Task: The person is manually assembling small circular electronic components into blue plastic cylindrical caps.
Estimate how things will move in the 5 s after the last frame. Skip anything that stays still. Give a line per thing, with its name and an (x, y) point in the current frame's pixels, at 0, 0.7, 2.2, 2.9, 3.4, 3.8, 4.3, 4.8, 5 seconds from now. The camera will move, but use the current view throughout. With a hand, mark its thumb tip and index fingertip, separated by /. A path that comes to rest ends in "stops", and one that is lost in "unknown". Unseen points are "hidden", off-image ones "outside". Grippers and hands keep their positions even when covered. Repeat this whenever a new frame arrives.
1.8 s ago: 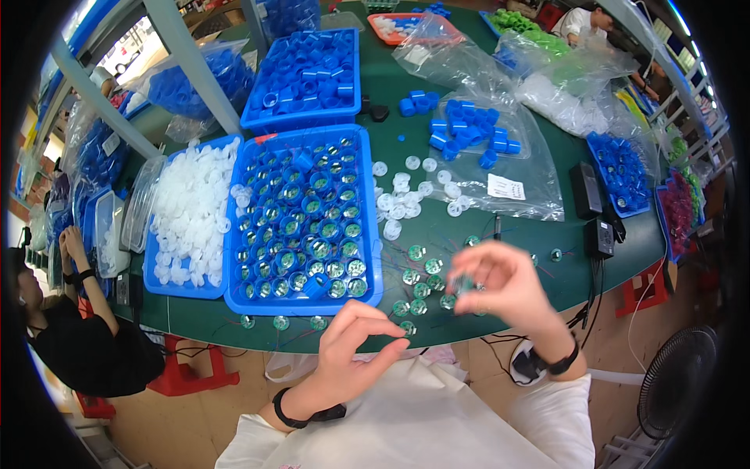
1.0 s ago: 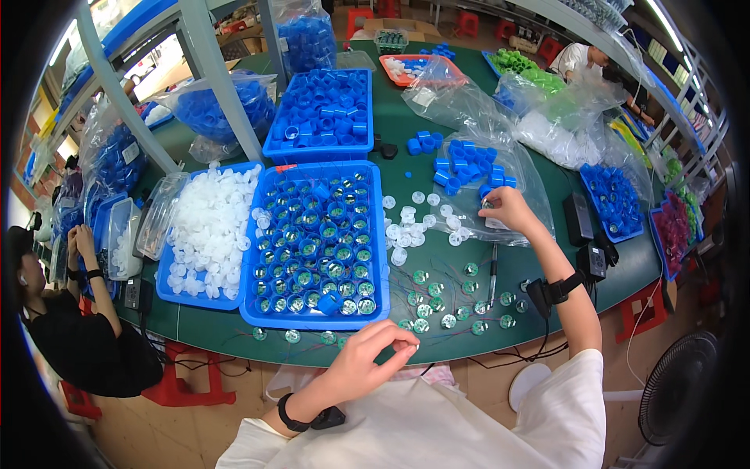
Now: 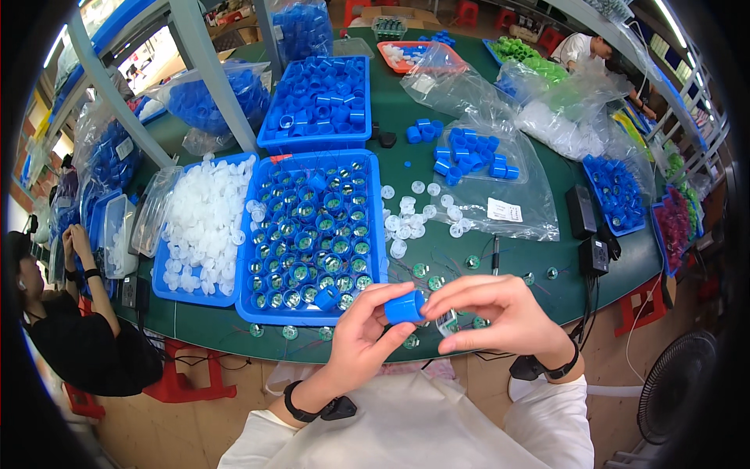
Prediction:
blue plastic cylindrical cap: (404, 308) (404, 343) (393, 351) (395, 374) (387, 371) (390, 378) (392, 379) (403, 392) (403, 388)
round green circuit board with white disc: (448, 324) (449, 355) hidden hidden hidden hidden hidden hidden hidden
left hand: (407, 327)/(399, 277) (403, 377)/(393, 327) (417, 368)/(412, 330) (431, 374)/(420, 351) (400, 372)/(410, 356) (407, 366)/(421, 360) (426, 385)/(417, 365) (423, 371)/(423, 376) (419, 367)/(421, 374)
right hand: (445, 349)/(431, 318) (440, 375)/(461, 357) (432, 356)/(420, 340) (425, 364)/(400, 370) (426, 366)/(398, 362) (437, 380)/(413, 389) (416, 405)/(399, 388) (429, 391)/(419, 414) (416, 392)/(421, 414)

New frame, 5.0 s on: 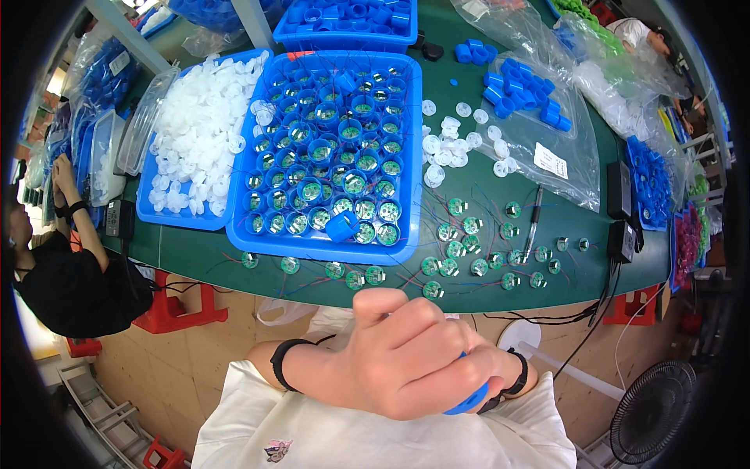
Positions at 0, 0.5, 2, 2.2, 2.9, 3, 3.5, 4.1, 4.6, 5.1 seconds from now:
blue plastic cylindrical cap: (468, 397) (448, 389) (378, 156) (333, 135) hidden hidden hidden hidden hidden hidden
small white plastic disc: hidden hidden hidden hidden (268, 115) (268, 115) (276, 108) (253, 86) hidden hidden
left hand: (464, 345)/(471, 358) (467, 350)/(459, 348) (374, 305)/(375, 278) (377, 307)/(381, 289) (192, 260)/(192, 254) (186, 255)/(186, 249) (190, 235)/(185, 232) stops
right hand: (446, 370)/(444, 394) (445, 359)/(427, 377) (396, 163)/(395, 152) (361, 142)/(358, 136) (276, 97)/(276, 93) (271, 103)/(271, 96) (297, 123)/(287, 110) (264, 93)/(259, 85) (306, 110)/(302, 105) (307, 103)/(300, 102)

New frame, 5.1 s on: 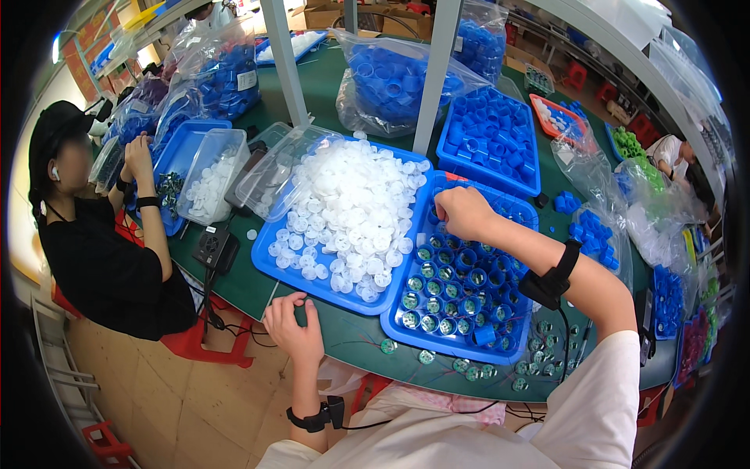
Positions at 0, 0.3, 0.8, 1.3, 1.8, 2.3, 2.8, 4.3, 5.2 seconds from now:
small white plastic disc: hidden (448, 215) (445, 221) (407, 183) hidden hidden hidden hidden hidden
left hand: (308, 303)/(303, 299) (307, 304)/(303, 299) (306, 304)/(302, 298) (306, 304)/(303, 299) (306, 303)/(303, 298) (307, 303)/(303, 298) (310, 300)/(303, 293) (341, 248)/(317, 227) (423, 336)/(426, 326)
right hand: (451, 222)/(445, 219) (455, 210)/(450, 209) (450, 219)/(443, 215) (413, 197)/(408, 187) (418, 239)/(418, 225) (423, 229)/(425, 213) (364, 201)/(377, 180) (279, 207)/(285, 181) (497, 416)/(504, 396)

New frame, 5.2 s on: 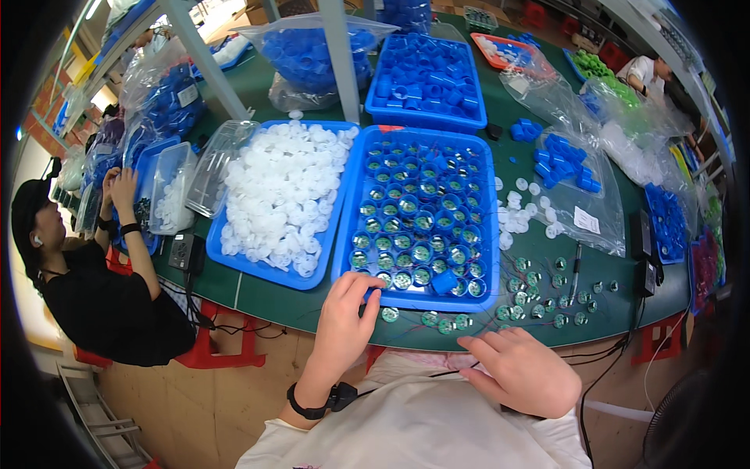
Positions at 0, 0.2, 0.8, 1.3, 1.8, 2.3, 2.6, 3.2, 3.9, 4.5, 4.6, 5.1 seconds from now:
round green circuit board with white disc: (463, 321) (463, 321) (460, 320) (475, 332) (510, 321) (521, 322) (593, 216) (552, 182) (578, 311) (544, 316) (534, 316) (524, 316)
blue plastic cylindrical cap: hidden hidden (554, 181) (554, 181) (554, 181) (554, 181) (554, 181) (548, 177) (514, 299) (512, 324) (510, 317) (505, 316)
left hand: (377, 293)/(378, 282) (403, 308)/(402, 297) (441, 335)/(442, 328) (458, 329)/(463, 315) (504, 323)/(507, 307) (508, 316)/(507, 303) (492, 320)/(494, 312) (479, 305)/(485, 306) (505, 315)/(509, 270) (498, 302)/(509, 299) (494, 293)/(504, 302) (486, 286)/(493, 305)
right hand: (471, 372)/(476, 348) (493, 361)/(493, 348) (477, 337)/(473, 324) (487, 340)/(484, 329) (520, 326)/(518, 303) (514, 332)/(521, 306) (591, 227)/(590, 205) (545, 187)/(543, 180) (558, 333)/(570, 297) (550, 344)/(553, 317) (546, 344)/(548, 318) (530, 337)/(532, 314)

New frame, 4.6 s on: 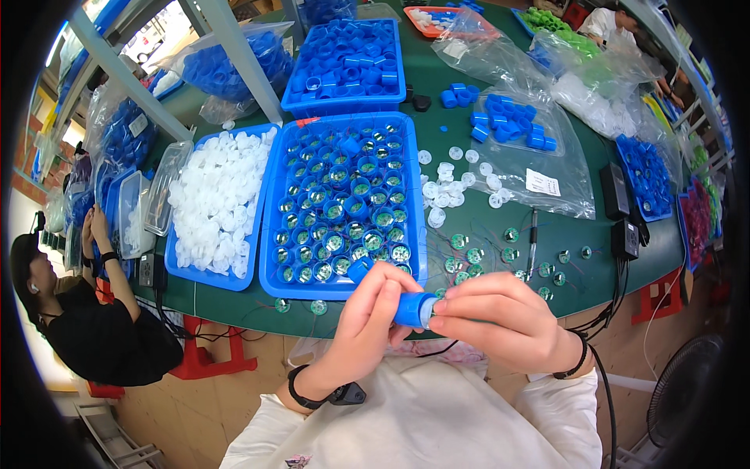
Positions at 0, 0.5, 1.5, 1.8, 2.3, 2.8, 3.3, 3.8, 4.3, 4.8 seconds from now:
blue plastic cylindrical cap: (411, 310) (410, 307) (446, 337) (445, 345) (447, 354) (411, 358) (432, 373) (426, 247) hidden hidden
blue plastic cylindrical cap: hidden hidden hidden hidden hidden hidden hidden hidden (487, 130) (503, 138)
left hand: (392, 283)/(411, 292) (384, 276)/(403, 295) (432, 343)/(444, 309) (430, 356)/(448, 318) (443, 369)/(451, 328) (455, 365)/(430, 328) (449, 348)/(440, 338) (356, 337)/(291, 295) (323, 304)/(317, 290) (381, 322)/(382, 314)
right hand: (464, 340)/(449, 313) (450, 330)/(436, 306) (456, 318)/(442, 311) (449, 327)/(433, 322) (463, 343)/(430, 337) (431, 348)/(402, 350) (426, 366)/(406, 356) (439, 272)/(436, 257) (441, 243)/(432, 223) (503, 149)/(508, 140)

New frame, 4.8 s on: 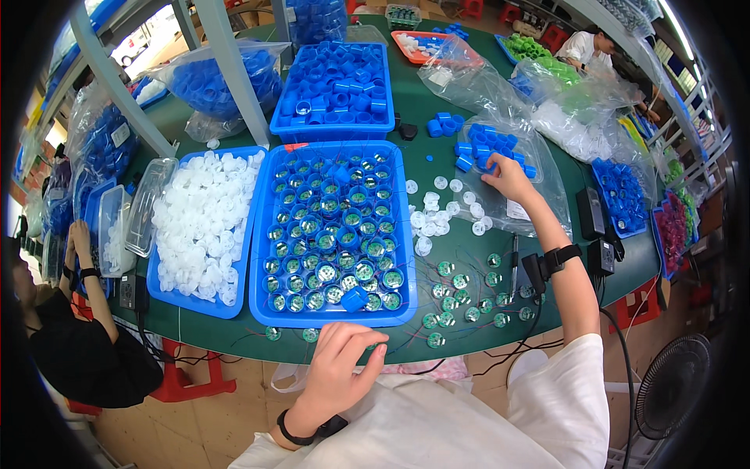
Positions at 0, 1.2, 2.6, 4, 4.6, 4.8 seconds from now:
blue plastic cylindrical cap: (487, 166) (387, 339) (428, 342) (438, 369) (440, 373) (438, 380)
round green circuit board with white disc: (445, 269) (446, 269) (459, 339) hidden hidden hidden
left hand: (379, 349)/(380, 341) (394, 349)/(394, 313) (427, 363)/(414, 333) (438, 375)/(442, 350) (441, 382)/(452, 363) (441, 387)/(451, 370)
right hand: (487, 177)/(491, 168) (460, 271)/(453, 266) (462, 354)/(470, 328) (448, 346)/(428, 343) (472, 366)/(442, 360) (467, 368)/(436, 363)

